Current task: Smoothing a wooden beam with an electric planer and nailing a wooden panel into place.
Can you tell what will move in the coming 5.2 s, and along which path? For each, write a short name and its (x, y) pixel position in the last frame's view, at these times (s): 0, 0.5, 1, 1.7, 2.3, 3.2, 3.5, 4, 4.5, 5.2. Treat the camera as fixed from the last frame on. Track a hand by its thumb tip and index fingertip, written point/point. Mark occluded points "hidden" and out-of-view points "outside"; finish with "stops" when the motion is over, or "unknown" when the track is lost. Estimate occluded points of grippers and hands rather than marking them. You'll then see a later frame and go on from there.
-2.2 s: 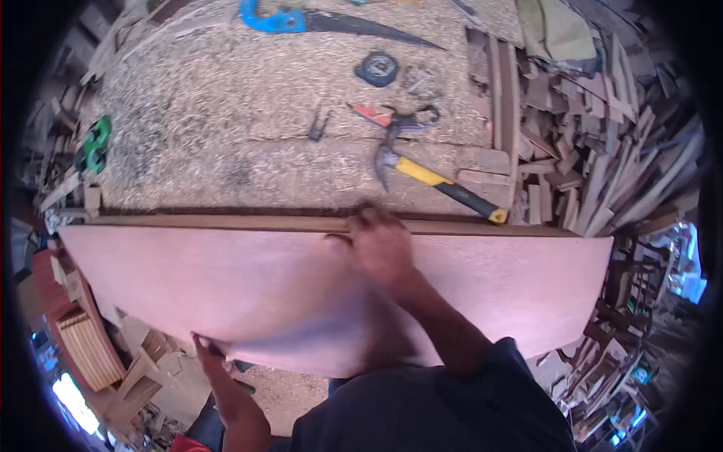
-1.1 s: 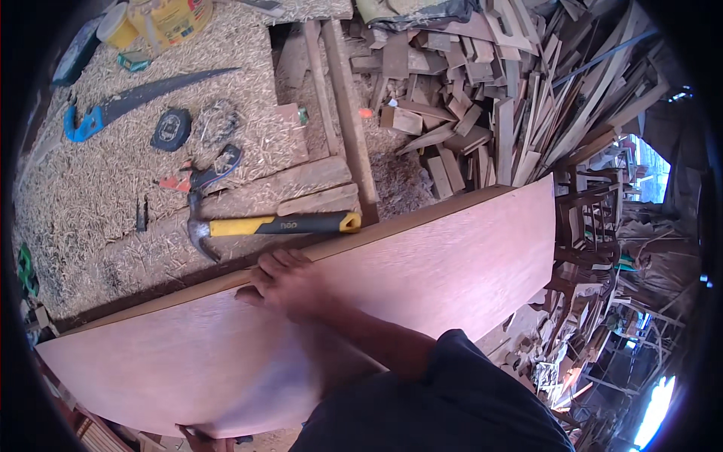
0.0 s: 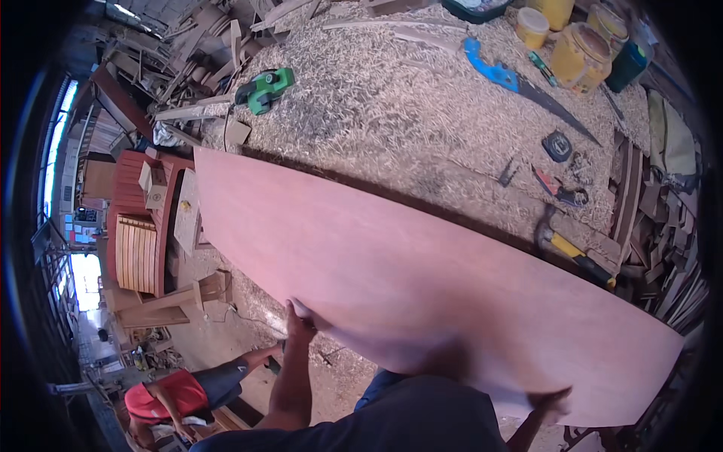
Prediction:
pink plywood panel: (401, 288) (387, 298) (379, 298) (385, 300) (443, 326) (452, 318) (447, 319) (448, 315) (445, 309) (429, 302)
round clump of nails: (581, 166) (581, 166) (581, 166) (581, 166) (581, 166) (581, 166) (581, 166) (580, 167) (590, 179) (499, 201)
left hand: (285, 301)/(309, 304) (265, 300)/(270, 311) (252, 185)/(251, 169) (245, 165)/(255, 166) (251, 171)/(253, 170) (246, 174)/(248, 172) (244, 176)/(246, 172) (244, 176)/(244, 171) (246, 180)/(250, 176) (289, 176)/(284, 157)
right hand: (563, 389)/(578, 395) (530, 416)/(518, 401) (535, 423)/(526, 410) (523, 418)/(522, 410) (525, 420)/(509, 415) (596, 198)/(600, 195) (578, 182)/(587, 176) (570, 177)/(588, 161) (610, 184)/(588, 165) (489, 215)/(507, 176)

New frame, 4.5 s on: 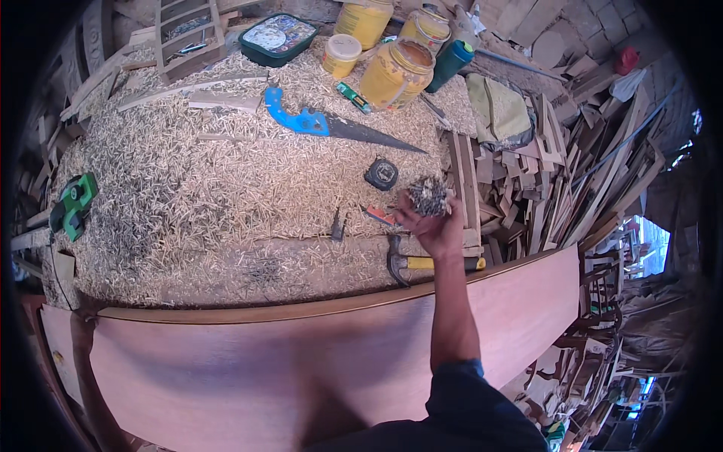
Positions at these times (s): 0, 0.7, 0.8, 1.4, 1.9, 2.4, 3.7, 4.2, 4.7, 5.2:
pink plywood panel: (339, 364) (324, 373) stops
round clump of nails: (428, 197) (340, 258) (315, 262) stops
left hand: (94, 322)/(95, 316) (129, 313)/(115, 293) (160, 301)/(149, 278) (346, 242)/(345, 239) (373, 226)/(370, 225) (383, 223)/(372, 220) (321, 288)/(327, 274) (323, 286)/(323, 277) (321, 284)/(321, 280) (319, 269)/(325, 259)
right hand: (451, 193)/(421, 182) (336, 275)/(340, 230) (316, 280)/(309, 237) (410, 266)/(412, 253) stops

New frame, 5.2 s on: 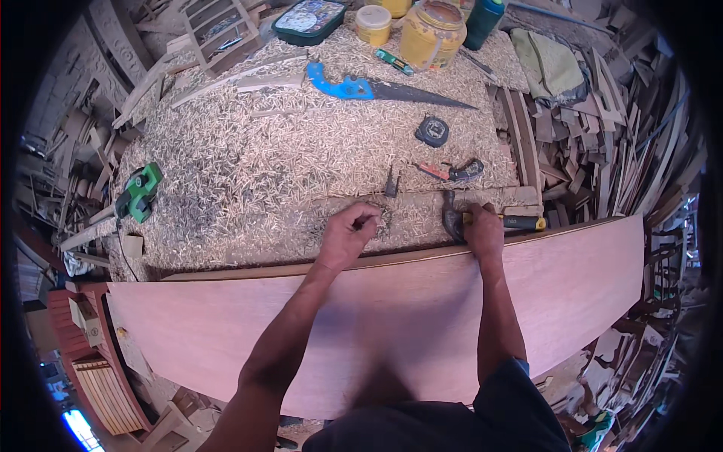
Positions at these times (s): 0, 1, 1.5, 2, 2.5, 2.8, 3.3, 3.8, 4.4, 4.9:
yellow and black claw hammer: (490, 221) (502, 213) (503, 166) (200, 310) (213, 301) (213, 300) (190, 302) (181, 297) (246, 327) (247, 326)
left hand: (373, 225)/(379, 214) (170, 254)/(168, 248) (156, 264)/(155, 260) (154, 270)/(148, 262) (160, 283)/(157, 278) (169, 284)/(168, 281) (174, 282)/(171, 277) (175, 283)/(171, 278) (172, 282)/(174, 276) (169, 281)/(171, 276)
right hand: (471, 223)/(470, 212) (492, 215)/(488, 198) (490, 160)/(499, 142) (200, 310)/(177, 288) (213, 304)/(193, 282) (213, 303)/(193, 281) (187, 305)/(172, 282) (181, 299)/(167, 278) (250, 332)/(234, 310) (251, 333)/(238, 312)

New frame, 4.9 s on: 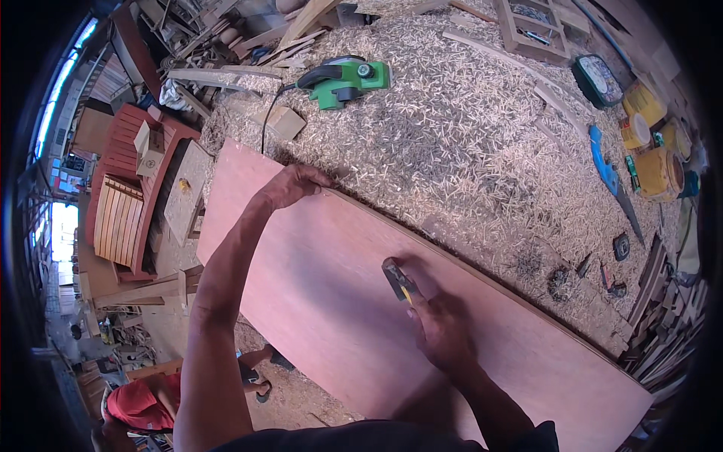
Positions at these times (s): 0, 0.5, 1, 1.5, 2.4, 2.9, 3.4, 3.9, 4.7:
yellow and black claw hammer: (413, 307) (395, 274) (389, 221) (375, 211) (381, 223) (375, 224) (376, 226) (368, 215) (380, 228)
left hand: (316, 189)/(324, 186) (323, 191)/(332, 186) (330, 188)/(340, 180) (331, 184)/(341, 177) (336, 192)/(333, 191) (318, 203)/(321, 199) (326, 192)/(328, 189) (333, 195)/(333, 191) (324, 190)/(332, 182)
right hand: (412, 317)/(411, 287) (390, 283)/(391, 243) (369, 248)/(362, 208) (361, 235)/(342, 197) (377, 242)/(372, 208) (373, 240)/(365, 204) (373, 244)/(368, 208) (359, 235)/(350, 197) (378, 254)/(373, 220)

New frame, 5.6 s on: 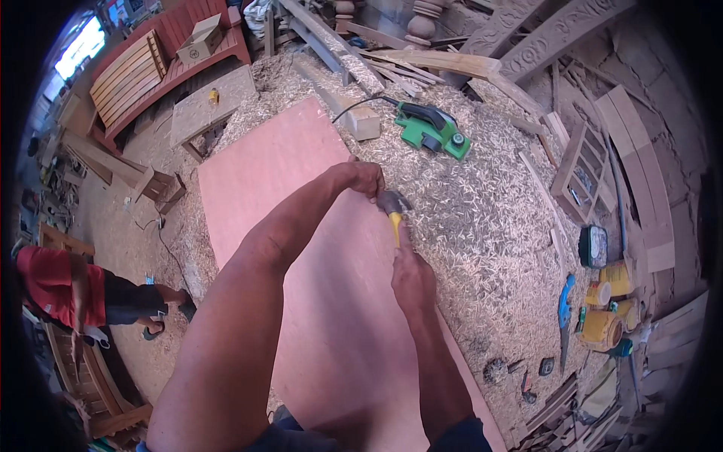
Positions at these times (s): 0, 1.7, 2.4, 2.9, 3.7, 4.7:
yellow and black claw hammer: (400, 240) (471, 278) stops
yellow pencil: hidden hidden (443, 259) (428, 253) (414, 235) (404, 229)
left hand: (370, 203)/(379, 203) (386, 246)/(378, 205) (394, 279)/(380, 229) (378, 243)/(376, 217) (367, 204)/(368, 204) (367, 203)/(373, 206)

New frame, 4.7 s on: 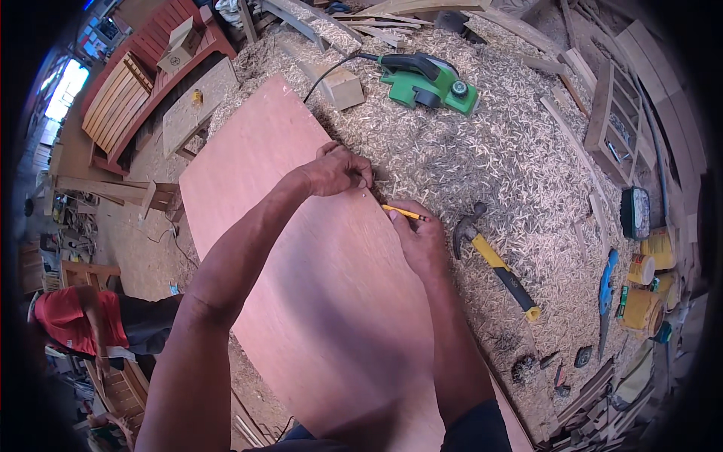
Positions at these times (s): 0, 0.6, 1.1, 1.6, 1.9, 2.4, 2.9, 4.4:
yellow pencil: (403, 212) (410, 228) (421, 245) (443, 304) (433, 299) (427, 292) (436, 274) hidden
left hand: (356, 185)/(364, 188) (358, 187)/(366, 188) (361, 186)/(370, 185) (362, 183)/(367, 183) (354, 163)/(354, 154) (370, 214)/(360, 199) (383, 235)/(356, 182) (392, 219)/(361, 167)
right hand: (393, 213)/(391, 207) (401, 228)/(401, 221) (419, 249)/(415, 239) (440, 310)/(439, 288) (435, 307)/(431, 284) (425, 303)/(426, 277) (422, 268)/(428, 248) (477, 335)/(477, 326)

